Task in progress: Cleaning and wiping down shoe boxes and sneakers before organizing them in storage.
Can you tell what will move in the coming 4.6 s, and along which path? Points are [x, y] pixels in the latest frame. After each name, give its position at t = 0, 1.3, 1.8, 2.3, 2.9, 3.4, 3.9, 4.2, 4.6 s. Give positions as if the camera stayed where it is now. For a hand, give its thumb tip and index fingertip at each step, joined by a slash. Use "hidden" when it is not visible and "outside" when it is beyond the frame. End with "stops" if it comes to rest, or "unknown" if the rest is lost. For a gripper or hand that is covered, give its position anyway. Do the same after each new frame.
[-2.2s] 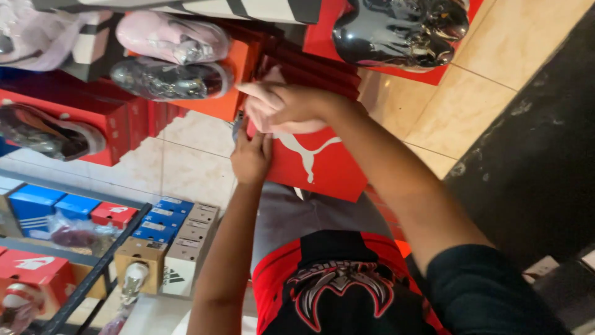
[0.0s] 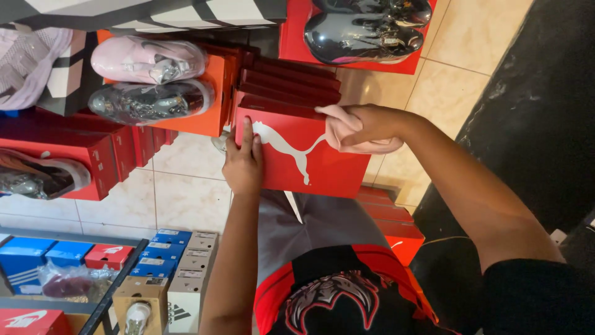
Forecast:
pink cleaning cloth: [349, 130] [356, 126] [312, 111] [311, 114] [341, 111] [344, 99] [342, 76] [411, 105] [387, 121]
red Puma shoe box with white logo: [302, 152] [305, 150] [313, 147] [336, 132] [364, 120] [364, 120] [364, 120] [345, 108] [328, 103]
left hand: [257, 136]/[249, 118] [262, 136]/[255, 117] [264, 134]/[260, 116] [280, 115]/[285, 100] [276, 101]/[275, 72] [274, 99]/[276, 70] [281, 95]/[275, 65] [300, 93]/[287, 62] [287, 86]/[274, 59]
right hand: [331, 151]/[328, 126] [340, 148]/[335, 119] [287, 133]/[286, 91] [285, 144]/[299, 111] [306, 124]/[341, 97] [305, 123]/[331, 91] [322, 96]/[340, 64] [369, 111]/[407, 89] [354, 134]/[388, 112]

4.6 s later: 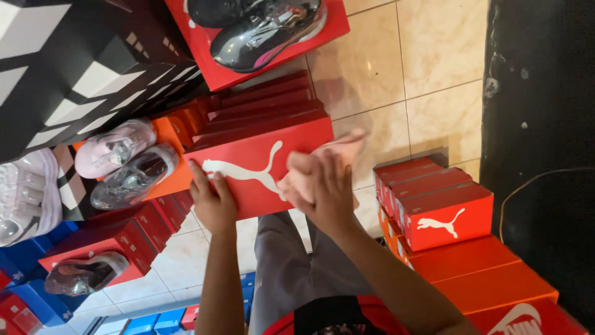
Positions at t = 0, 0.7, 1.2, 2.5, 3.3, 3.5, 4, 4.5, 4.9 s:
pink cleaning cloth: [321, 166] [324, 134] [333, 157] [215, 185] [206, 197] [186, 168] [200, 232] [227, 202] [205, 171]
red Puma shoe box with white logo: [265, 167] [261, 178] [263, 176] [299, 163] [299, 164] [298, 168] [297, 167] [254, 189] [270, 165]
left hand: [217, 175]/[191, 162] [217, 183]/[190, 171] [218, 181]/[191, 170] [232, 205]/[214, 185] [214, 209]/[213, 194] [199, 186]/[196, 172] [223, 250]/[199, 234] [182, 223]/[171, 209] [203, 195]/[185, 180]
right hand: [293, 194]/[314, 160] [313, 140]/[319, 152] [325, 161]/[332, 146] [263, 171]/[283, 130] [263, 176]/[282, 135] [267, 176]/[282, 136] [271, 174]/[286, 136] [243, 230]/[229, 208] [207, 201]/[192, 178]

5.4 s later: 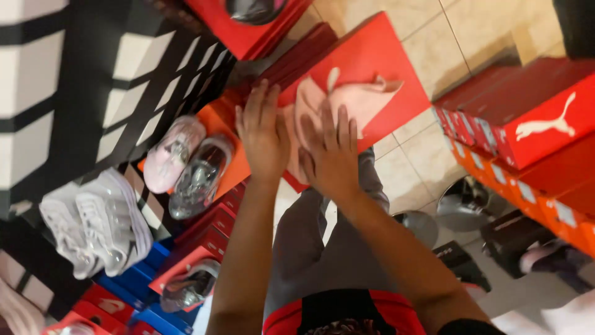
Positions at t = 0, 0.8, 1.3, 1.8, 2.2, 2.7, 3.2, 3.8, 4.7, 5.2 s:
pink cleaning cloth: [335, 107] [326, 170] [353, 153] [406, 122] [370, 140] [377, 143] [368, 143] [398, 139] [293, 79] [348, 68]
red Puma shoe box with white logo: [349, 98] [353, 104] [359, 106] [354, 108] [364, 102] [364, 105] [357, 99] [333, 101] [290, 141] [299, 137]
left hand: [278, 114]/[278, 96] [304, 95]/[293, 92] [309, 96]/[295, 94] [307, 98]/[292, 99] [310, 94]/[295, 95] [307, 94]/[292, 92] [298, 93]/[283, 91] [284, 105]/[267, 99] [241, 145]/[204, 128] [220, 159]/[195, 121]
right hand: [305, 146]/[308, 114] [327, 166]/[346, 153] [345, 149]/[371, 145] [417, 117]/[428, 98] [392, 134]/[391, 121] [411, 135]/[408, 102] [385, 142]/[400, 127] [385, 144]/[363, 116] [265, 110]/[257, 104] [324, 119]/[312, 86]

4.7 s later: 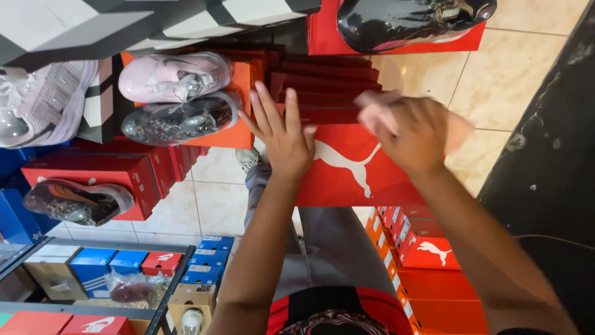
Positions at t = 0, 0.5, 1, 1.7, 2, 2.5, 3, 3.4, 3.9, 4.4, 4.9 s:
pink cleaning cloth: [404, 119] [435, 138] [429, 138] [390, 133] [395, 153] [414, 158] [429, 124] [345, 114] [407, 75] [412, 67] [410, 63]
red Puma shoe box with white logo: [363, 163] [367, 162] [370, 159] [349, 172] [333, 156] [344, 134] [337, 134] [310, 151] [342, 125] [346, 125] [344, 116]
left hand: [316, 132]/[292, 89] [305, 139]/[290, 77] [304, 138]/[309, 88] [295, 124]/[297, 114] [289, 111]/[285, 108] [290, 137]/[284, 127] [234, 130]/[244, 111] [199, 110]/[217, 84] [214, 66]/[240, 41] [223, 60]/[250, 39] [223, 56]/[246, 35]
right hand: [357, 119]/[353, 108] [382, 156]/[395, 125] [379, 153]/[408, 126] [360, 152]/[364, 129] [361, 161]/[374, 149] [428, 130]/[428, 133] [460, 104]/[478, 99] [314, 130]/[324, 101] [347, 90]/[382, 51] [351, 77]/[397, 41] [355, 77]/[395, 40]

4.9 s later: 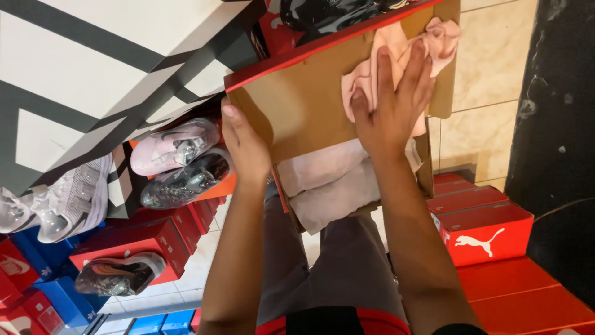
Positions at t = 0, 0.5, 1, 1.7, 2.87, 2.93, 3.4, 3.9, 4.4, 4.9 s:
pink cleaning cloth: [395, 70] [395, 72] [360, 82] [394, 69] [379, 72] [322, 95] [386, 81] [397, 73] [398, 73] [290, 190]
red Puma shoe box with white logo: [346, 132] [346, 134] [342, 139] [340, 138] [335, 143] [339, 143] [329, 146] [331, 139] [335, 140] [340, 148]
left hand: [226, 108]/[242, 86] [224, 109]/[242, 85] [224, 112]/[233, 85] [224, 116]/[240, 98] [210, 120]/[231, 98] [212, 120]/[224, 99] [204, 129]/[236, 115] [206, 130]/[225, 99] [208, 125]/[226, 96] [226, 162]/[258, 174]
right hand: [347, 95]/[375, 54] [339, 100]/[364, 59] [310, 120]/[321, 83] [352, 92]/[389, 52] [331, 101]/[371, 58] [292, 123]/[303, 89] [337, 108]/[369, 65] [357, 93]/[397, 54] [352, 91]/[386, 57] [316, 210]/[312, 201]

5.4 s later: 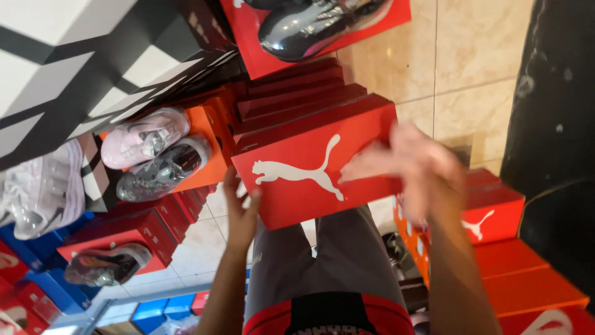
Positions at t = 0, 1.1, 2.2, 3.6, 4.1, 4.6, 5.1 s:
pink cleaning cloth: [404, 163] [527, 170] [535, 167] [437, 208] [370, 206] [263, 261] [175, 278]
red Puma shoe box with white logo: [321, 166] [424, 184] [465, 189] [526, 221] stops
left hand: [255, 188]/[236, 165] [424, 207]/[417, 197] [461, 186]/[427, 171] [338, 245]/[342, 235] [272, 273]/[273, 266] [208, 325]/[210, 317] [130, 319]/[129, 322]
right hand: [419, 167]/[415, 169] [523, 171]/[523, 164] [532, 160]/[529, 148] [447, 220]/[448, 194] [371, 215]/[382, 195] [273, 263]/[276, 255] [179, 285]/[177, 263]

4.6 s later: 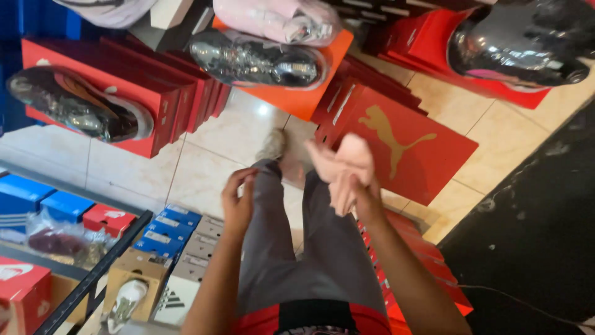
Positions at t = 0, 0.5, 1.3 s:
pink cleaning cloth: [344, 167] [267, 103] [374, 47]
left hand: [252, 174]/[258, 169] [151, 90]/[133, 91] outside
right hand: [361, 177]/[359, 173] [273, 114]/[281, 91] [413, 53]/[394, 39]

